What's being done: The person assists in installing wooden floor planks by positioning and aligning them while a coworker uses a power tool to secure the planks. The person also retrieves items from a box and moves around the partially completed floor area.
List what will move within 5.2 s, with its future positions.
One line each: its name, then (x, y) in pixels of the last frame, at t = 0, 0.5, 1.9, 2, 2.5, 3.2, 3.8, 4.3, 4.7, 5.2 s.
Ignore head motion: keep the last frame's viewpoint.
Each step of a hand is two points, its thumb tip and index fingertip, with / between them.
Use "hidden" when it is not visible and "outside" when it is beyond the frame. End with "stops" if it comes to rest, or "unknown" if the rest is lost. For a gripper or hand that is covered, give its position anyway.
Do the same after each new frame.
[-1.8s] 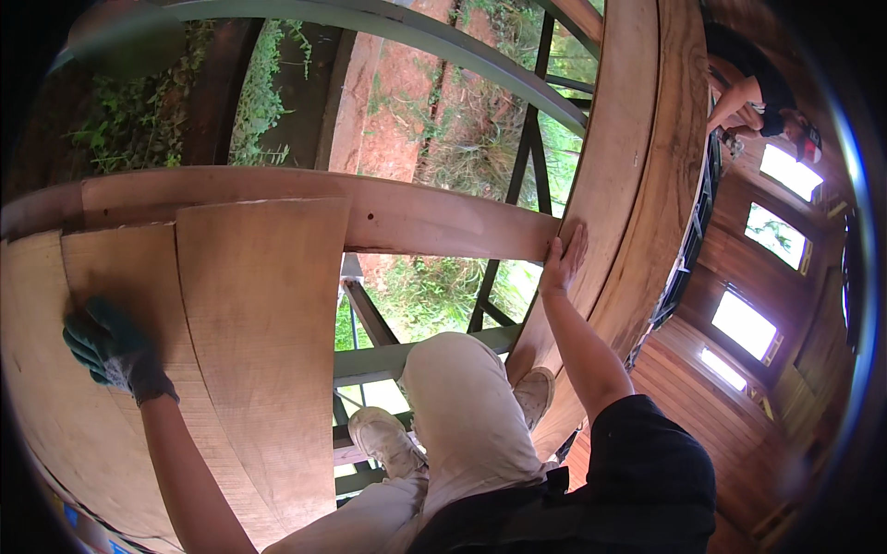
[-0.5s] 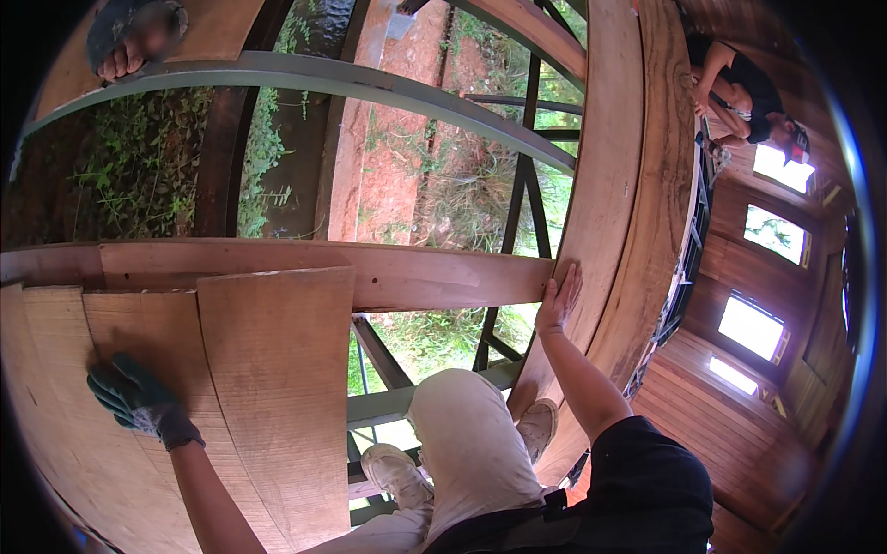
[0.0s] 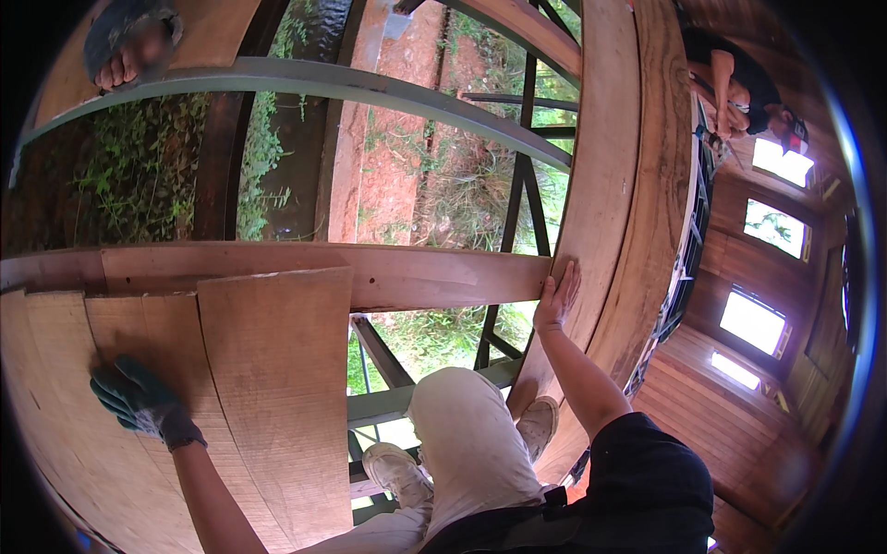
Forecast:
left hand: (123, 357)/(92, 366) (123, 355)/(92, 363) (503, 284)/(485, 241) (500, 275)/(485, 230) (494, 300)/(489, 240) unknown
right hand: (548, 278)/(572, 262) (544, 276)/(569, 260) (512, 336)/(515, 303) (511, 335)/(514, 303) (502, 367)/(510, 339) stops

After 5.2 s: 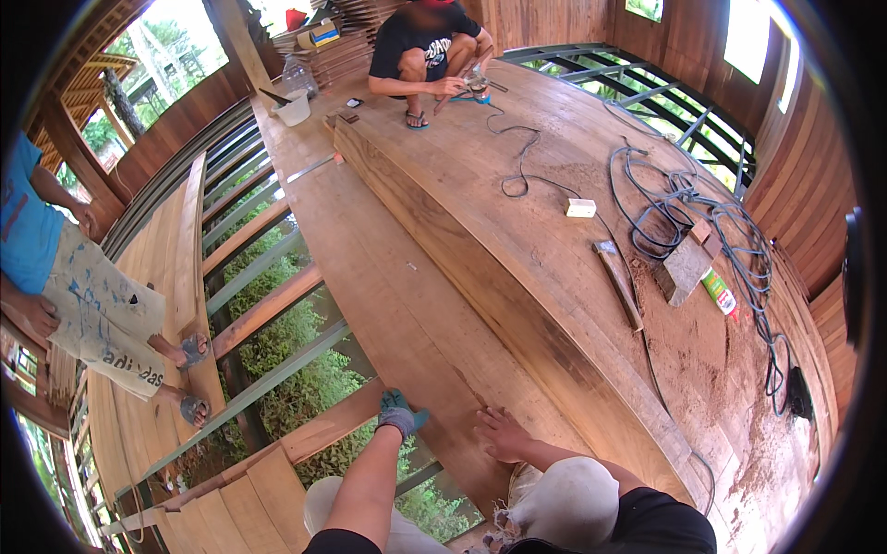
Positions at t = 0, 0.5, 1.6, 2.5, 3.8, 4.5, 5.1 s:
long wooden floor plank with dark grain: (474, 274) (474, 274) (474, 274) (474, 274) (475, 307) (483, 313) (472, 302)

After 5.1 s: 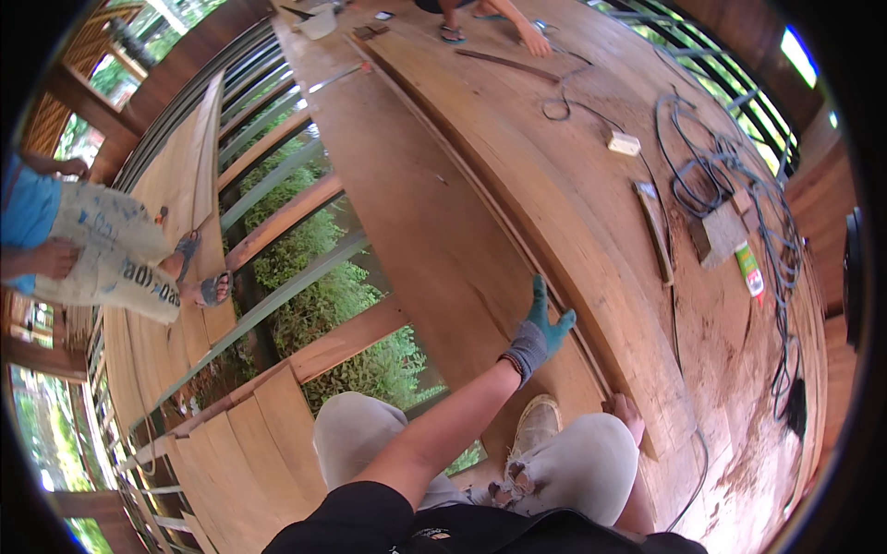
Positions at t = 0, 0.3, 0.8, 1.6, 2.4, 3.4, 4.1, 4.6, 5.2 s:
long wooden floor plank with dark grain: (506, 222) (519, 231) (506, 234) (437, 252) (408, 298) (328, 399) (375, 378) (373, 330) (381, 323)
left hand: (570, 313)/(533, 280) (536, 300)/(534, 306) (533, 323)/(567, 333) (454, 311)/(456, 305) (327, 490)/(335, 475) (344, 467)/(351, 447) (446, 449)/(451, 429) (433, 452)/(443, 435) (443, 449)/(453, 433)
right hand: (604, 405)/(615, 404) (610, 420)/(623, 419) (599, 432)/(613, 432) (588, 401)/(599, 387) (552, 464)/(566, 461) (370, 507)/(380, 503) (435, 446)/(453, 443) (449, 454)/(469, 448) (468, 469)/(486, 464)

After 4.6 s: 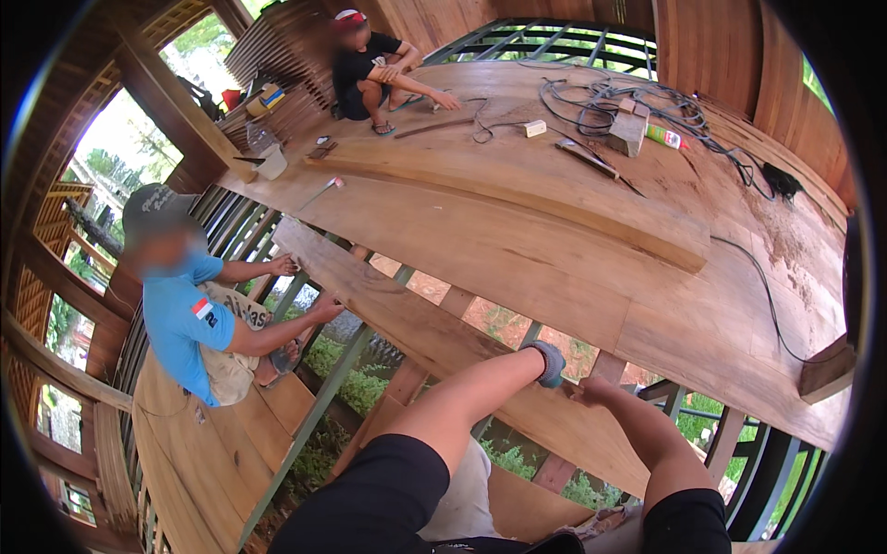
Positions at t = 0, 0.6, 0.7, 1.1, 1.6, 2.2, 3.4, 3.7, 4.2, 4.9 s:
long wooden floor plank with dark grain: (443, 343) (444, 335) (444, 334) (447, 331) (450, 337) (473, 343) (362, 67) (180, 1) (51, 364) (62, 391)
right hand: (569, 399)/(580, 389) (592, 395)/(602, 386) (599, 393)/(609, 384) (604, 388)/(616, 373) (628, 378)/(640, 372) (635, 405)/(652, 405) unknown

